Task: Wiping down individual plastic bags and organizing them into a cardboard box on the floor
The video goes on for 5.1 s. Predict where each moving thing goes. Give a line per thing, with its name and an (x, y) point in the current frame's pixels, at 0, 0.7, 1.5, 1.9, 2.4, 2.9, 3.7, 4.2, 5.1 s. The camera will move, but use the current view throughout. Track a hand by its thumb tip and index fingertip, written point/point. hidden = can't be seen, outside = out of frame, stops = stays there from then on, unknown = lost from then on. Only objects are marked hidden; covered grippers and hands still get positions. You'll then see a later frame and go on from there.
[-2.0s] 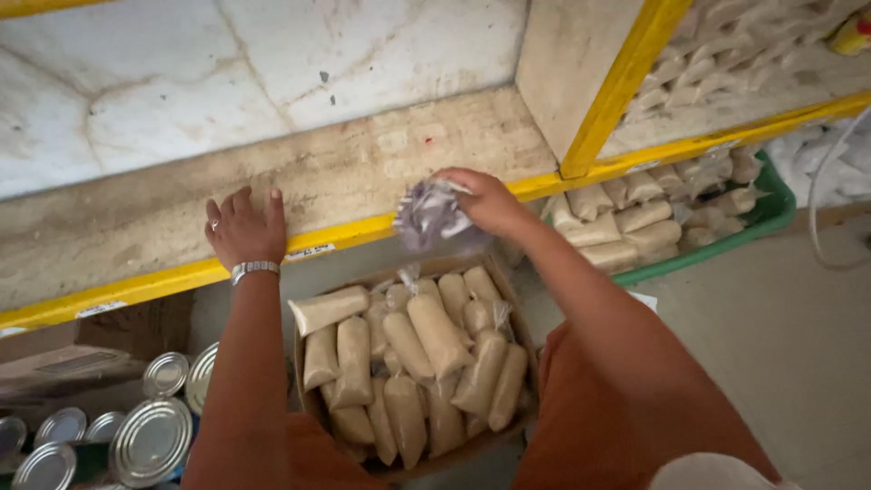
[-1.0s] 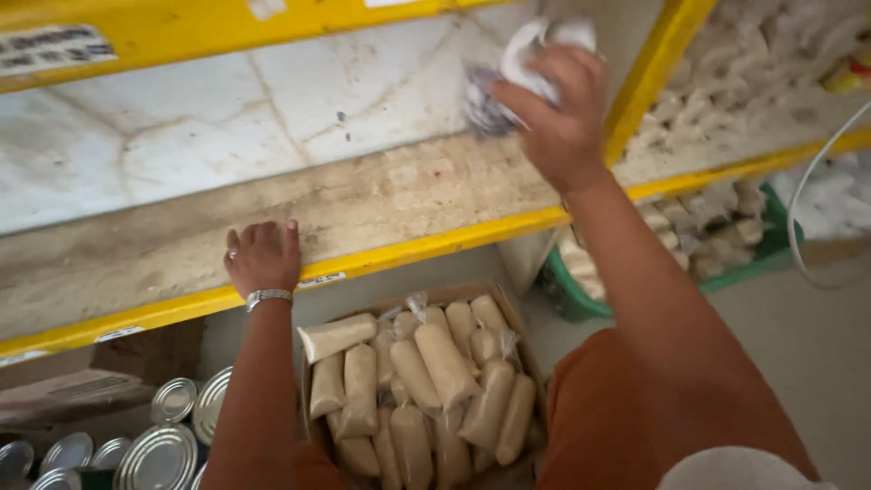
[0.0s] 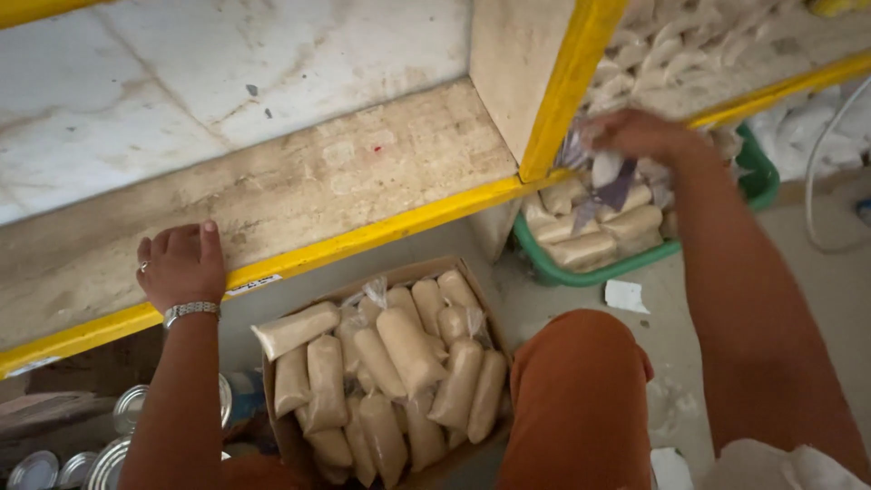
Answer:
purple and white striped cloth: (599, 170) (580, 165) (367, 389) (338, 413) (395, 384) (341, 380) (424, 430) (393, 447) (244, 379)
knotted plastic bag of brown sugar: (408, 348) (408, 348) (408, 348) (408, 348) (408, 348) (378, 430) (423, 356) (362, 430) (478, 299)
left hand: (209, 225)/(198, 234) (207, 226)/(195, 235) (353, 362)/(356, 360) (283, 367)/(297, 373) (380, 366)/(373, 370) (321, 347)/(336, 346) (419, 378)/(427, 384) (347, 372)/(370, 362) (209, 370)/(223, 354)
right hand: (594, 141)/(589, 129) (572, 153)/(574, 124) (397, 378)/(381, 362) (418, 364)/(423, 330) (412, 344)/(414, 320) (378, 436)/(372, 391) (415, 346)/(428, 335) (363, 455)/(357, 389) (500, 274)/(486, 274)

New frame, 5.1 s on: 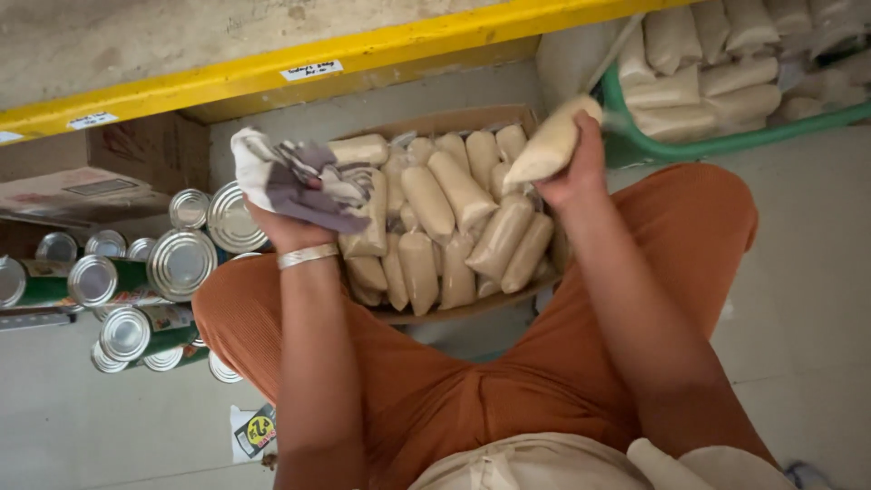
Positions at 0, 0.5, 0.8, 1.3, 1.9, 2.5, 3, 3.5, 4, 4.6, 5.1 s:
purple and white striped cloth: (299, 181) (311, 183) (311, 184) (336, 182) (346, 184) (345, 180) (462, 161) (448, 207) (521, 251) (558, 179) (541, 172)
knotted plastic bag of brown sugar: (550, 144) (520, 151) (505, 157) (485, 167) (472, 180) (472, 184) (458, 228) (458, 228) (458, 228) (471, 207) (428, 210)
left hand: (265, 163)/(278, 151) (250, 162)/(290, 153) (255, 161)/(295, 153) (271, 155)/(312, 147) (287, 150)/(331, 144) (287, 153)/(333, 149) (388, 164)/(422, 167) (366, 163)/(385, 167) (453, 197)/(437, 183) (468, 160)/(479, 167) (422, 195)/(430, 201)
right hand: (584, 114)/(563, 119) (526, 131)/(531, 132) (496, 144)/(516, 134) (476, 146)/(489, 152) (457, 178)/(486, 146) (459, 187)/(488, 151) (465, 182)/(481, 145) (467, 243)/(440, 216) (537, 239)/(532, 221) (589, 139)/(593, 135) (564, 127)/(568, 127)

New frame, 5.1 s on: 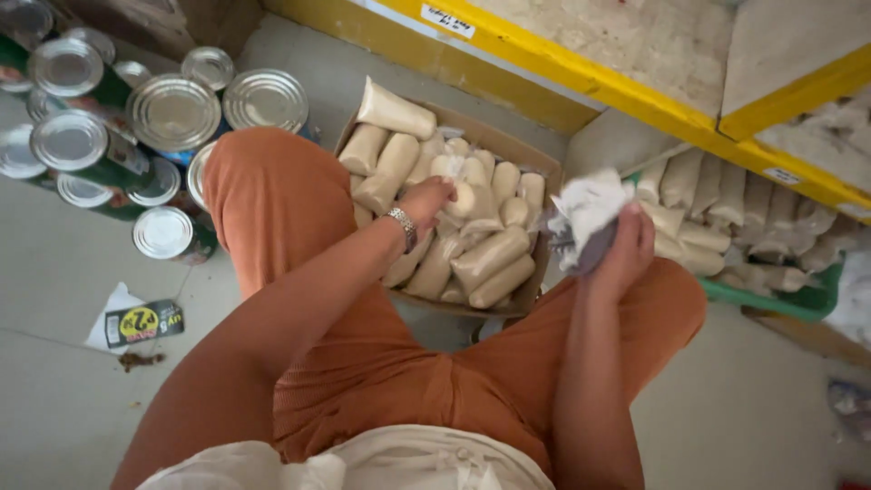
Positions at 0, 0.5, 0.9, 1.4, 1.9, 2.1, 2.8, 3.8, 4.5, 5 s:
purple and white striped cloth: (585, 220) (445, 185) (431, 165) (521, 193) (452, 212) (478, 221) (540, 205) (465, 207) (523, 188) (471, 225)
knotted plastic bag of brown sugar: (461, 199) (462, 200) (462, 202) (462, 203) (428, 185) (446, 199) (455, 189) (436, 185) (431, 217) (424, 207)
left hand: (455, 186)/(456, 195) (435, 190)/(440, 184) (434, 192)/(446, 200) (437, 194)/(438, 198) (428, 187)/(432, 189) (427, 183)/(434, 190) (438, 165)/(441, 172) (430, 156)/(445, 166) (420, 167)/(446, 169) (416, 157)/(418, 169)
right hand: (627, 198)/(626, 201) (469, 209)/(461, 187) (449, 202)/(445, 186) (534, 173)/(556, 155) (449, 198)/(451, 181) (499, 191)/(506, 183) (587, 195)/(569, 186) (466, 190)/(477, 178) (524, 155)/(543, 145) (479, 187)/(484, 186)

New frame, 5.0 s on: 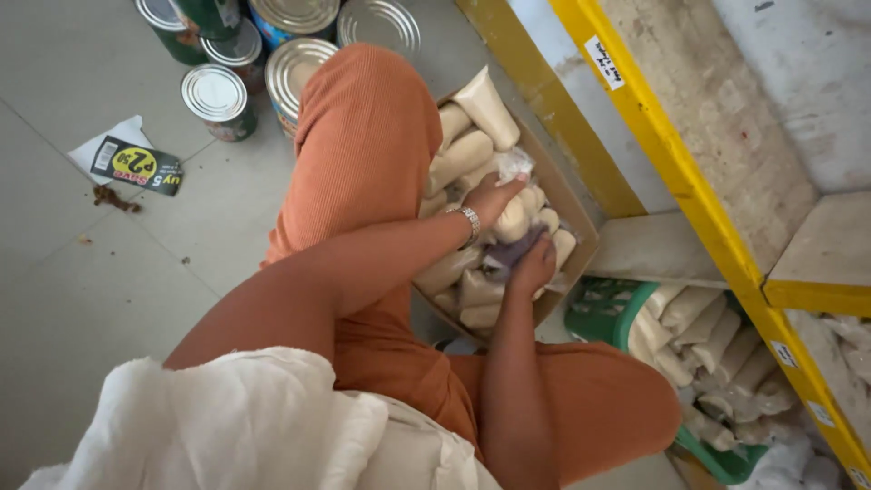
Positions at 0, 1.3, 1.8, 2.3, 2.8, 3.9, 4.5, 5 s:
purple and white striped cloth: (514, 255) (515, 247) (514, 262) (499, 228) (508, 207) (522, 236) (540, 248) (503, 275)
knotted plastic bag of brown sugar: (512, 216) (520, 221) (515, 227) (509, 207) hidden (516, 215) (527, 229) (531, 215)
left hand: (526, 173)/(507, 182) (510, 240)/(527, 207) (510, 253)/(508, 206) (495, 221)/(502, 191) (498, 234)/(497, 188) (505, 230)/(517, 195) (527, 223)/(520, 204) (522, 210)/(509, 186)
right hand: (544, 229)/(543, 230) (545, 220)/(547, 220) (548, 236)/(546, 239) (522, 199)/(527, 190) (522, 204)/(523, 198) (545, 216)/(549, 216) (575, 218)/(550, 208) (535, 255)/(543, 249)

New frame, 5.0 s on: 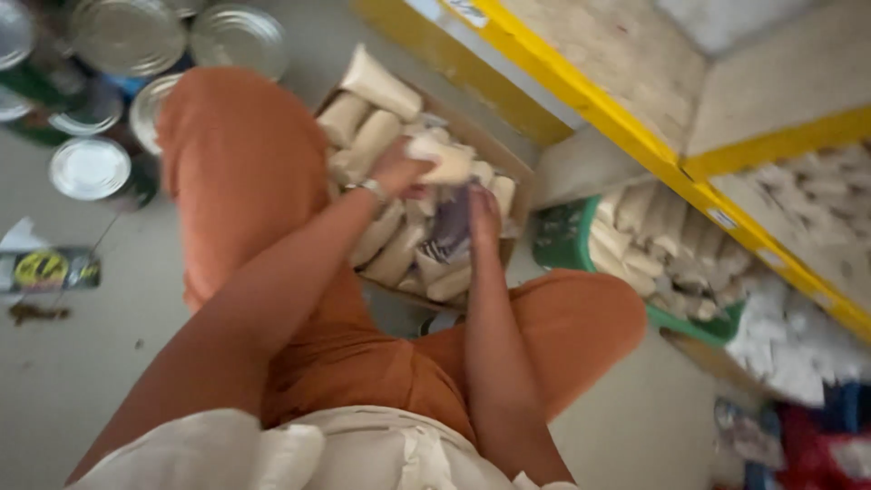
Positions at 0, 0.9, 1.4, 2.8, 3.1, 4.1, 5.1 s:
purple and white striped cloth: (449, 229) (447, 251) (440, 257) (418, 240) (418, 240) (418, 206) (403, 212)
knotted plastic bag of brown sugar: (441, 162) (720, 329) (734, 323) (722, 311) hidden hidden hidden
left hand: (432, 160)/(413, 140) (463, 250)/(470, 198) (453, 269)/(459, 204) (443, 220)/(432, 217) (407, 178)/(402, 171) (416, 75)/(418, 74) (389, 38)/(401, 49)
right hand: (471, 197)/(479, 188) (724, 331)/(780, 358) (746, 332)/(776, 346) (677, 293)/(682, 275) (445, 255)/(457, 208) (395, 183)/(401, 159) (380, 163)/(399, 135)

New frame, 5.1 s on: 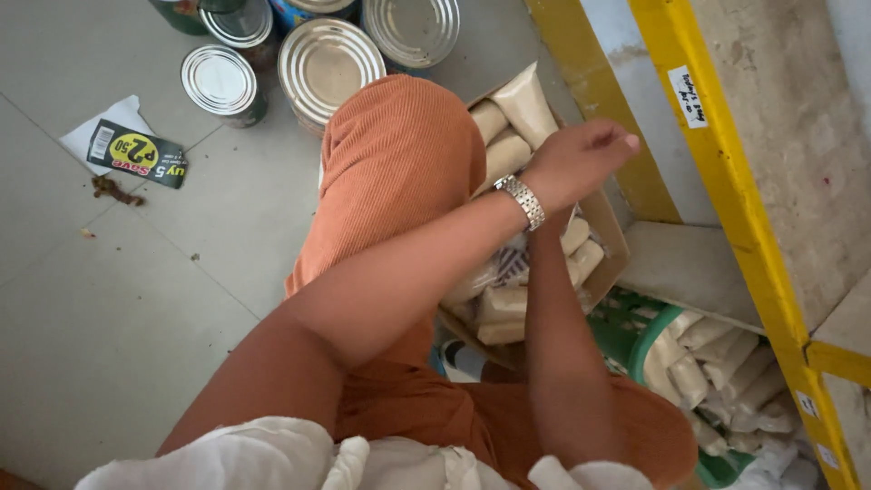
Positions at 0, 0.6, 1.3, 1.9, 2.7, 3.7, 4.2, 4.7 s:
purple and white striped cloth: (506, 264) (524, 287) (638, 346) (684, 347) (520, 242) (575, 272) (535, 250) (526, 266)
knotted plastic bag of brown sugar: hidden hidden (533, 249) (580, 262) hidden hidden (512, 268) (517, 263)
left hand: (630, 145)/(627, 151) (589, 198)/(577, 191) (561, 238)/(534, 204) (564, 281)/(578, 243) (501, 285)/(498, 265) (511, 292)/(524, 252) (499, 294)/(511, 252) (514, 291)/(515, 246)
right hand: (508, 211)/(539, 193) (514, 307)/(514, 278) (654, 330)/(659, 320) (743, 337)/(723, 340) (542, 258)/(543, 252) (602, 280)/(607, 271) (549, 272)/(547, 262) (563, 283)/(560, 280)

